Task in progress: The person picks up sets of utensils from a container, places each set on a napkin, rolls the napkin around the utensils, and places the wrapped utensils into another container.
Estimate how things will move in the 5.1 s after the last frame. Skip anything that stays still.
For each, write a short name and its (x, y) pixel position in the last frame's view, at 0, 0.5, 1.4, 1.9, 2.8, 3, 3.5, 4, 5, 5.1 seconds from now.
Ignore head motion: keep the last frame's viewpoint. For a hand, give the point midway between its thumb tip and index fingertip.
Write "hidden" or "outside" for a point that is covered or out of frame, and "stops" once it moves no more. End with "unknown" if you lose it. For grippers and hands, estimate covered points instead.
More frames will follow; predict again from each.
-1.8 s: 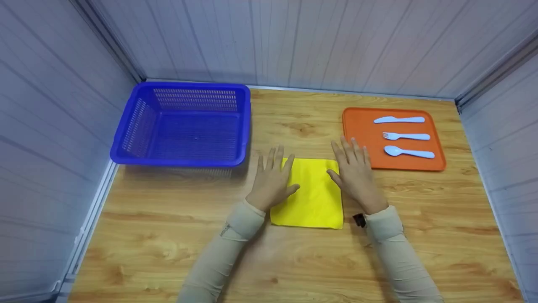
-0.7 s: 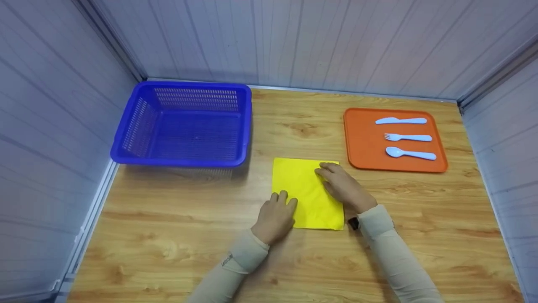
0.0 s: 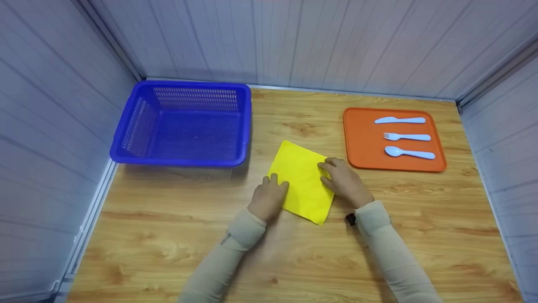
yellow napkin: (303, 182) (302, 174) (303, 171) (303, 171) (305, 165) stops
white plastic spoon: (409, 153) (409, 153) (409, 153) (409, 153) (409, 153) (409, 153) (408, 152) (406, 152) (390, 134) (383, 133)
left hand: (277, 189) (279, 177) (279, 173) (278, 174) (324, 165) (338, 167) (358, 169) (354, 173) (328, 169) (317, 169)
right hand: (317, 170) (319, 169) (320, 171) (320, 172) (362, 153) (382, 149) (406, 149) (403, 152) (388, 137) (381, 135)

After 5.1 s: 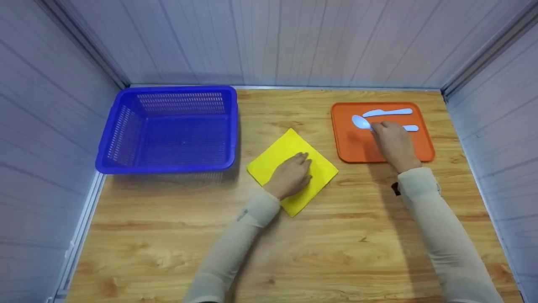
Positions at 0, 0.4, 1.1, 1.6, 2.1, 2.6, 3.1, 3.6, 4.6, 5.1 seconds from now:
white plastic spoon: (369, 127) (330, 132) (289, 149) stops
white plastic fork: (410, 128) (410, 128) (410, 128) (410, 128) (410, 128) (410, 128) (410, 128) (410, 128) (386, 126) (387, 126)
left hand: (308, 166) (276, 170) (271, 178) (271, 178) (272, 178) (271, 178) (272, 176) (292, 169) (342, 167) (345, 168)
right hand: (368, 128) (329, 135) (287, 145) (283, 147) (282, 147) (281, 147) (282, 148) (302, 140) (383, 128) (387, 128)

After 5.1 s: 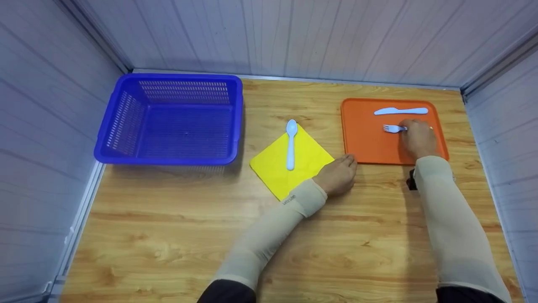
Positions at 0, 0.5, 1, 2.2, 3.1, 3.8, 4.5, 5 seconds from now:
white plastic fork: (401, 129) (399, 128) (384, 124) (330, 133) (301, 145) stops
left hand: (352, 168) (350, 168) (336, 169) (273, 172) (272, 173) (273, 173) (273, 173) (277, 167)
right hand: (400, 128) (401, 126) (384, 125) (327, 129) (299, 139) stops

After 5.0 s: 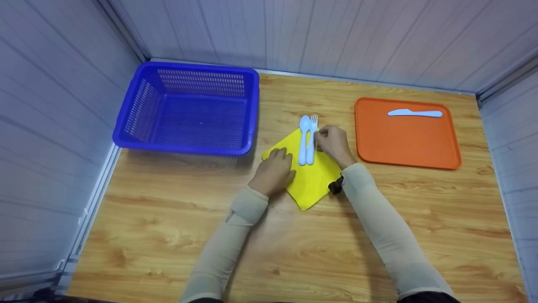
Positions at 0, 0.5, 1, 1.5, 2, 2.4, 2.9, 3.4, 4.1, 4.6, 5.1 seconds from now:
white plastic knife: (415, 113) (415, 113) (404, 112) (410, 113) (405, 121) (402, 120) (382, 120) (348, 130) (327, 136) (322, 136) (320, 138)
left hand: (289, 162) (330, 164) (352, 166) (352, 170) (349, 172) (344, 173) (324, 168) (293, 164) (284, 168) stops
right hand: (312, 132) (345, 123) (399, 112) (411, 115) (412, 122) (411, 124) (385, 127) (349, 136) (327, 144) (320, 142) (317, 138)

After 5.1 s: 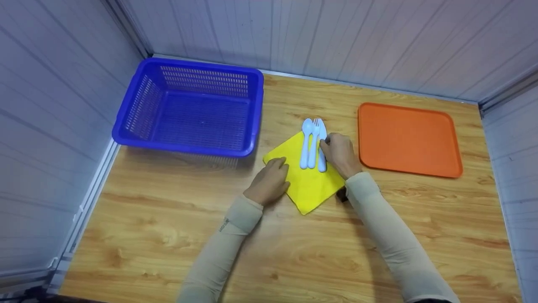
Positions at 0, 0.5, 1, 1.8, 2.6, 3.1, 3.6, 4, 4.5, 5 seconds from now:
yellow napkin: (310, 173) (310, 173) (310, 173) (316, 174) (317, 174) (318, 173) (317, 171) (317, 156) (317, 153) (317, 151)
white plastic knife: (323, 142) (320, 145) (320, 145) (322, 130) stops
left hand: (284, 173) (284, 173) (284, 173) (290, 186) (288, 186) (282, 173) (281, 164) (283, 156) (280, 151) (277, 151)
right hand: (319, 142) (320, 144) (320, 149) (317, 189) (315, 190) (317, 182) (322, 181) (334, 170) (333, 165) (331, 164)

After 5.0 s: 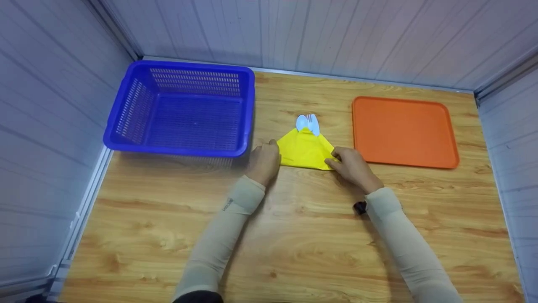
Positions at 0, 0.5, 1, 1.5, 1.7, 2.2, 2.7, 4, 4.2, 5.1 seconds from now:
left hand: (271, 149) (271, 146) (313, 168) stops
right hand: (326, 160) (325, 159) (325, 159) (326, 159) (328, 155) (328, 156) (329, 157) (322, 154) (319, 152) (315, 154)

